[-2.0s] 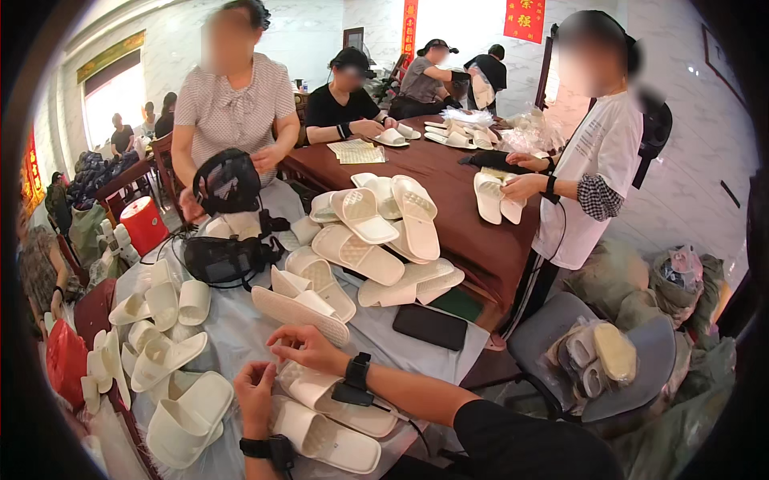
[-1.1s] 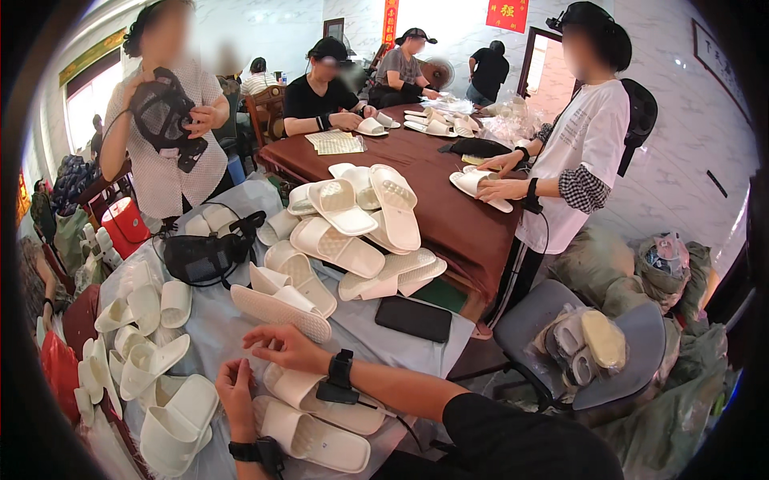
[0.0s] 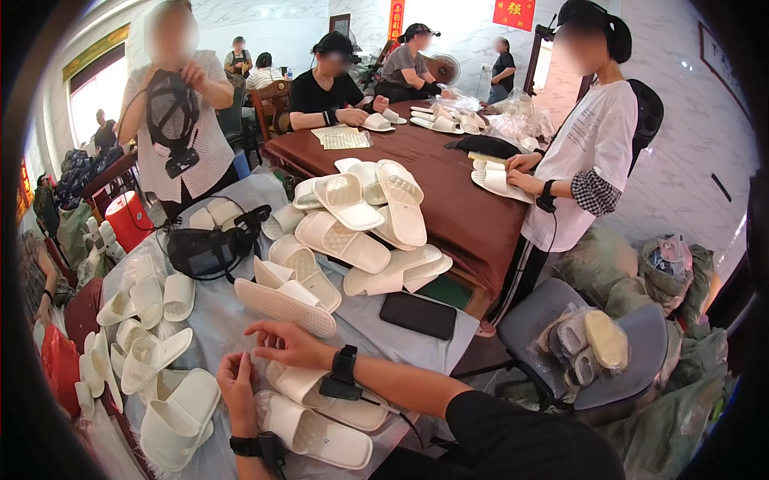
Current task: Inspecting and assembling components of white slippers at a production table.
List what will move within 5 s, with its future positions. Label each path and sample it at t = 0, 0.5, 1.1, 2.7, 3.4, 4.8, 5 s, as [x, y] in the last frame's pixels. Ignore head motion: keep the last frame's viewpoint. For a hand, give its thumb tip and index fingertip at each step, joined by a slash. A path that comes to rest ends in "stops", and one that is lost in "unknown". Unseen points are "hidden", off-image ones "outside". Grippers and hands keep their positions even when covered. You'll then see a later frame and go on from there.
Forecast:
left hand: [244, 354]/[247, 358] [244, 355]/[248, 359] [243, 355]/[247, 357] [258, 350]/[259, 349] stops
right hand: [258, 355]/[247, 339] [257, 358]/[246, 338] [261, 363]/[247, 342] [269, 356]/[255, 325] [272, 356]/[256, 334] stops

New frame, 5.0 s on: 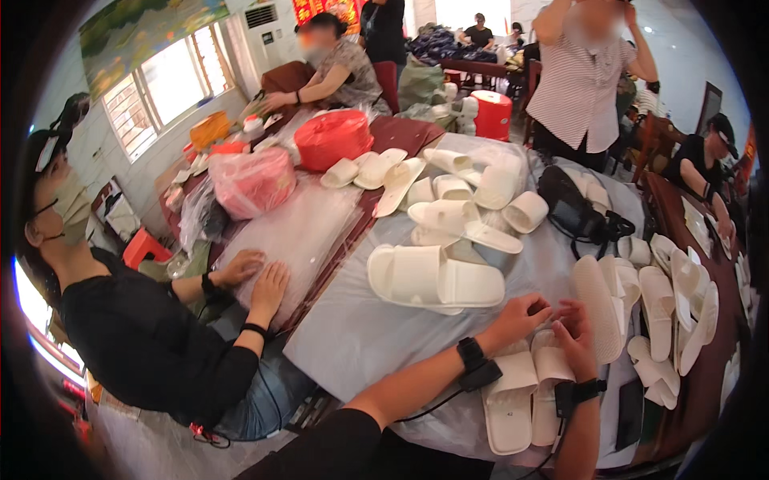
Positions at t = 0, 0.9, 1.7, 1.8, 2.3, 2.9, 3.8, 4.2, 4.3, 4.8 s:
right hand: [554, 326]/[564, 301] [552, 326]/[559, 305] [542, 324]/[547, 306] [541, 325]/[547, 306] [540, 323]/[545, 304] [549, 329]/[561, 303] [549, 326]/[559, 304] [553, 322]/[554, 317] stops

